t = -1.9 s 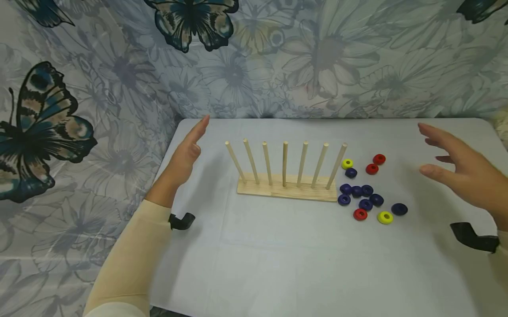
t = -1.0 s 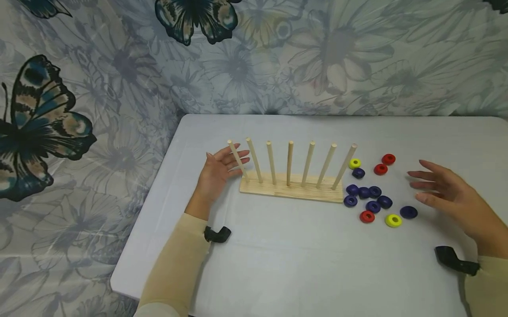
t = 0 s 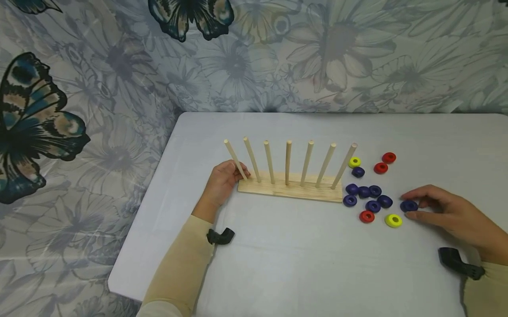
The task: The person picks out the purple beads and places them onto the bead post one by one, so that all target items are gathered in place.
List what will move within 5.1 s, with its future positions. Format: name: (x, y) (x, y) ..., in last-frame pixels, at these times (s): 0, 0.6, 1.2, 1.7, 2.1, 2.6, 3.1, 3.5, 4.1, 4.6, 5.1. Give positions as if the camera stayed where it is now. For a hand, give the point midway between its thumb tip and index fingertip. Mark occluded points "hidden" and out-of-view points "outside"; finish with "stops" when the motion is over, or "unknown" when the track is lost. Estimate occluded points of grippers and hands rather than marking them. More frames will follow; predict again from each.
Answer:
purple ring bead: (409, 206) (415, 196) (416, 188) (412, 183) (404, 179) (393, 167) (379, 156) (366, 148) (359, 144) (356, 143) (334, 185)
right hand: (414, 205) (420, 196) (424, 189) (420, 184) (411, 180) (398, 171) (386, 161) (376, 153) (365, 149) (359, 144) (365, 150)

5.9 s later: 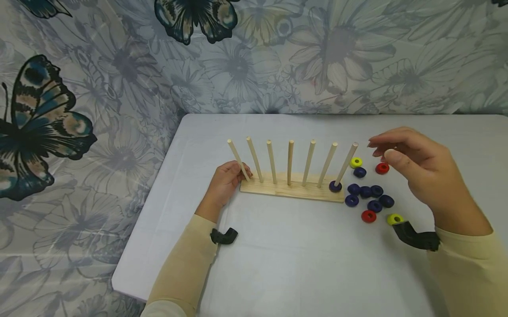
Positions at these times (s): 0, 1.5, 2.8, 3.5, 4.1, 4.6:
purple ring bead: (377, 191) (377, 191) (376, 188) (379, 185) (380, 182) (381, 179)
right hand: (389, 148) (402, 173) (382, 192) (386, 187) (387, 184) (387, 182)

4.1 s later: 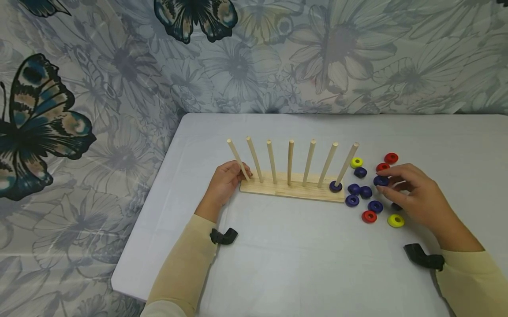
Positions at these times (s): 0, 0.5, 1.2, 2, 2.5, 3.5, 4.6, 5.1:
purple ring bead: (381, 181) (382, 179) (382, 170) (374, 157) (367, 150) (359, 144) (337, 183) (337, 183)
right hand: (388, 183) (388, 182) (389, 173) (383, 162) (376, 154) (368, 147) (368, 152) (375, 153)

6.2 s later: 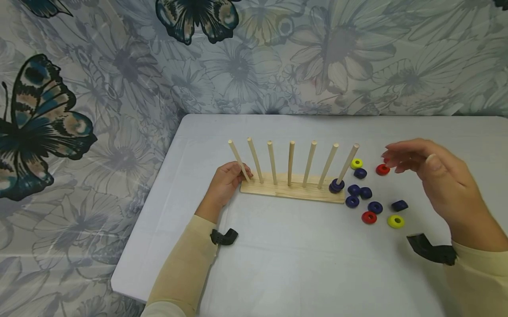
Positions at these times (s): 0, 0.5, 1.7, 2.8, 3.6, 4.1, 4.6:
purple ring bead: (399, 205) (399, 205) (399, 205) (403, 202) (403, 199) (403, 191) (403, 189)
right hand: (413, 152) (416, 159) (414, 177) (397, 199) (401, 197) (405, 192) (407, 190)

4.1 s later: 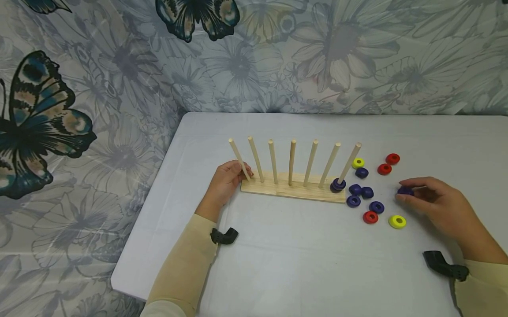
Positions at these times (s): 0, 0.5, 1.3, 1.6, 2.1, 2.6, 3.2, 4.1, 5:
purple ring bead: (406, 191) (406, 189) (405, 187) (403, 186) (404, 183) (405, 177) (398, 169) (384, 158) (366, 150)
right hand: (407, 192) (409, 190) (408, 188) (409, 188) (410, 185) (411, 179) (404, 172) (392, 162) (371, 153)

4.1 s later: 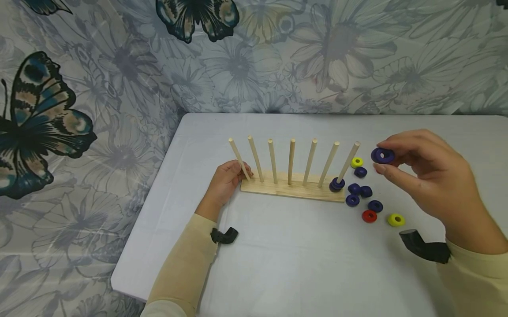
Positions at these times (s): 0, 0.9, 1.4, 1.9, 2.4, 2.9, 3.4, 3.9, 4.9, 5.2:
purple ring bead: (383, 156) (364, 149) (361, 145) (360, 144) (357, 148) (349, 157) (339, 179) stops
right hand: (390, 160) (370, 151) (366, 146) (363, 145) (363, 151) (364, 151) (368, 152) (382, 149) (394, 152) (391, 152)

